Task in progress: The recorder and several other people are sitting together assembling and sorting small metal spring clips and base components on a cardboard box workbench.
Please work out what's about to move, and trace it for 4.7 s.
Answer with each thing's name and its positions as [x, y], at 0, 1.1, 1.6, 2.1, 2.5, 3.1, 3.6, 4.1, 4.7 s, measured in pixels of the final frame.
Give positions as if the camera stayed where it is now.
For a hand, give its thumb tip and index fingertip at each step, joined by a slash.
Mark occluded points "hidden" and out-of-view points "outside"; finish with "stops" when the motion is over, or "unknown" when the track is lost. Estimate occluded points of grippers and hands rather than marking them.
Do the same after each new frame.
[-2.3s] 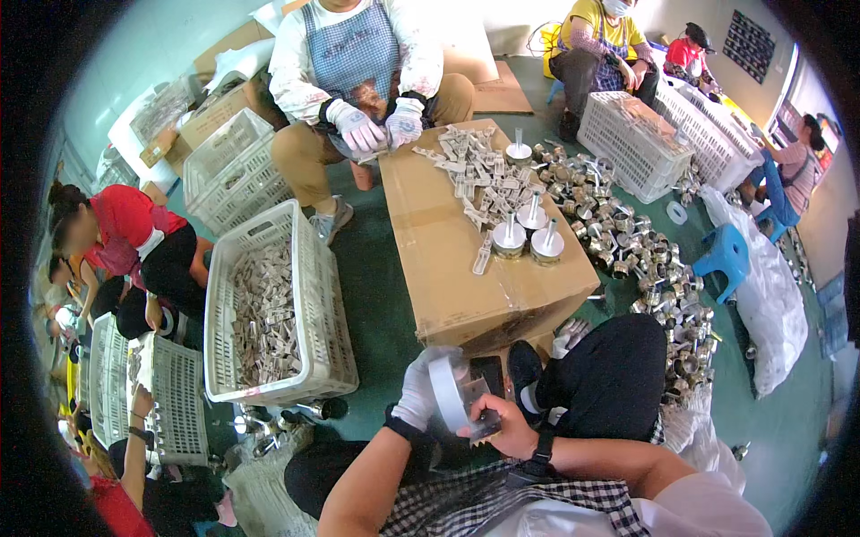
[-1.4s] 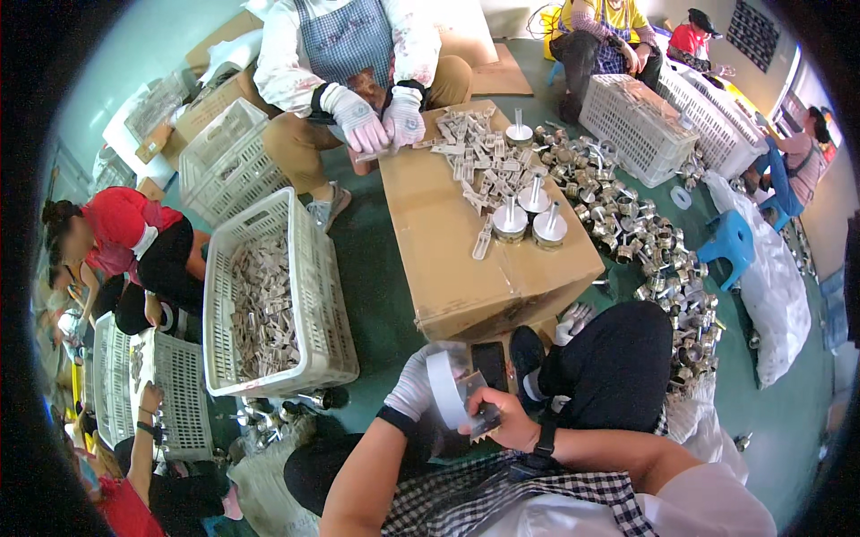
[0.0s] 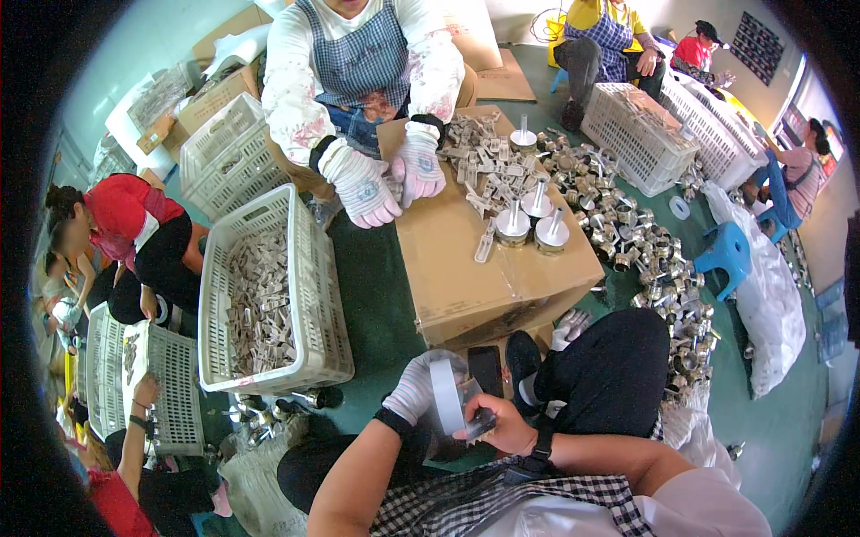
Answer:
white tape roll: [449, 395] [447, 397] [460, 400] [473, 396] [478, 392] [483, 399] [487, 379] [402, 241] [409, 249]
serrated metal tape cutter: [476, 408] [475, 411] [503, 395] [461, 311] [463, 323] [456, 336] [502, 233] [418, 421] [396, 396]
left hand: [451, 372]/[453, 362] [451, 378]/[452, 361] [454, 377]/[455, 362] [475, 383]/[478, 363] [472, 383]/[478, 362] [474, 370]/[479, 360] [488, 358]/[491, 337] [368, 206]/[376, 196] [398, 223]/[391, 209]
right hand: [460, 441]/[471, 427] [460, 443]/[470, 428] [486, 430]/[499, 409] [442, 327]/[457, 335] [451, 329]/[458, 342] [439, 345]/[453, 350] [499, 242]/[506, 229] [424, 448]/[402, 425] [407, 433]/[376, 396]

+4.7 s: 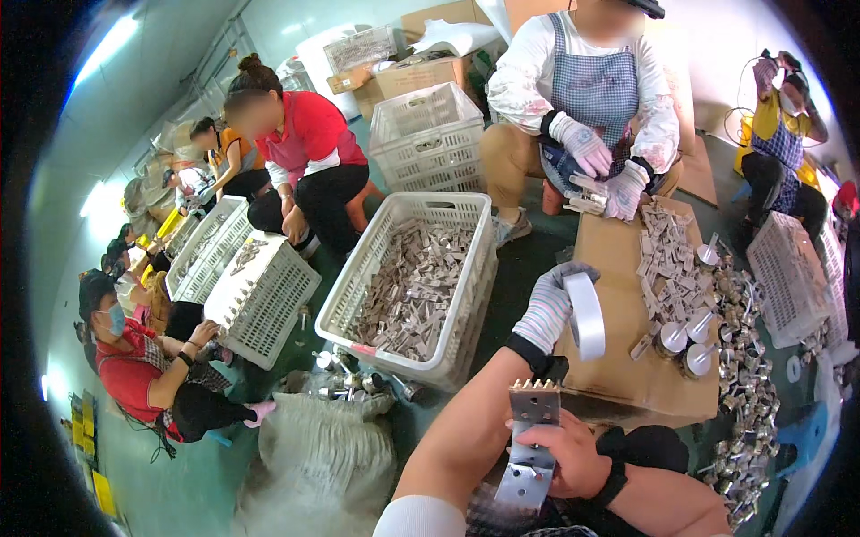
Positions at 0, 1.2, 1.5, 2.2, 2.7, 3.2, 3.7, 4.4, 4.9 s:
serrated metal tape cutter: [531, 446] [487, 426] [486, 426] [619, 332] [628, 323] [634, 327] [632, 328] [630, 329] [619, 341]
left hand: [586, 287]/[585, 272] [577, 290]/[584, 287] [576, 286]/[587, 287] [590, 303]/[594, 294] [594, 288]/[607, 289] stops
right hand: [516, 477]/[519, 439] [494, 458]/[486, 422] [495, 458]/[486, 424] [589, 355]/[617, 327] [601, 349]/[627, 330] [608, 349]/[633, 331] [607, 350]/[632, 330] [605, 350]/[625, 333] [590, 375]/[608, 357]

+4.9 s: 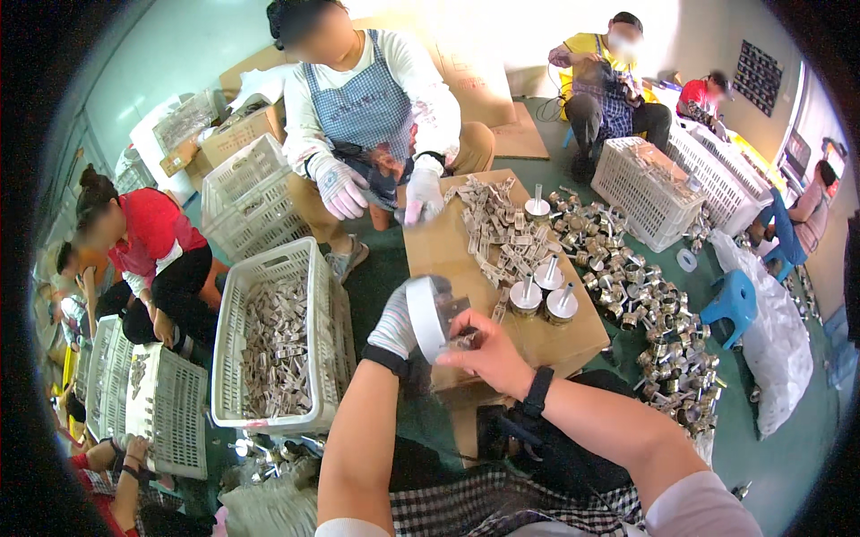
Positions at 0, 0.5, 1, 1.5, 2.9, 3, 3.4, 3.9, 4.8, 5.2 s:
white tape roll: [429, 318] [449, 411] [455, 417] [455, 420] [476, 444] [477, 445] [474, 451] [461, 455] [472, 450] [470, 454]
serrated metal tape cutter: [460, 326] [479, 426] [483, 430] [481, 433] [452, 401] [453, 401] [447, 427] [436, 422] [445, 431] [445, 432]
left hand: [424, 281]/[440, 286] [449, 383]/[460, 383] [447, 392]/[461, 388] [452, 395]/[461, 392] [481, 418]/[481, 407] [482, 419]/[483, 408] [473, 422]/[478, 410] [463, 425]/[469, 415] [471, 417]/[478, 411] [473, 425]/[478, 414]
right hand: [445, 368]/[456, 345] [461, 462]/[473, 447] [465, 456]/[477, 446] [463, 449]/[477, 438] [466, 431]/[456, 408] [466, 433]/[455, 411] [467, 446]/[454, 432] [460, 449]/[447, 436] [474, 449]/[453, 439] [468, 446]/[454, 437]

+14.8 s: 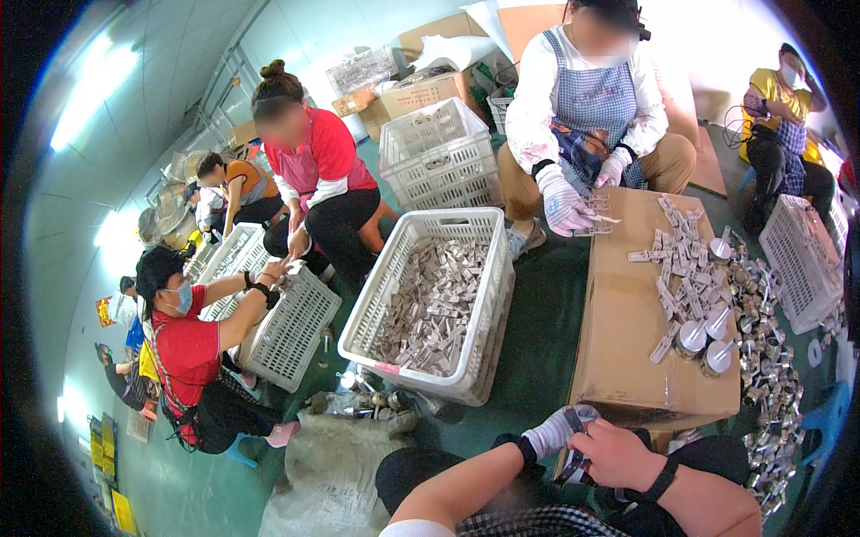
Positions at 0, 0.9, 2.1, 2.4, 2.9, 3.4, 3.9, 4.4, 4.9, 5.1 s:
white tape roll: [576, 463] [554, 468] stops
serrated metal tape cutter: [574, 444] [565, 452] [565, 460] stops
left hand: [591, 442]/[595, 432] [569, 426]/[582, 425] [574, 417]/[582, 425] stops
right hand: [590, 467]/[578, 451] [573, 466]/[568, 451] stops

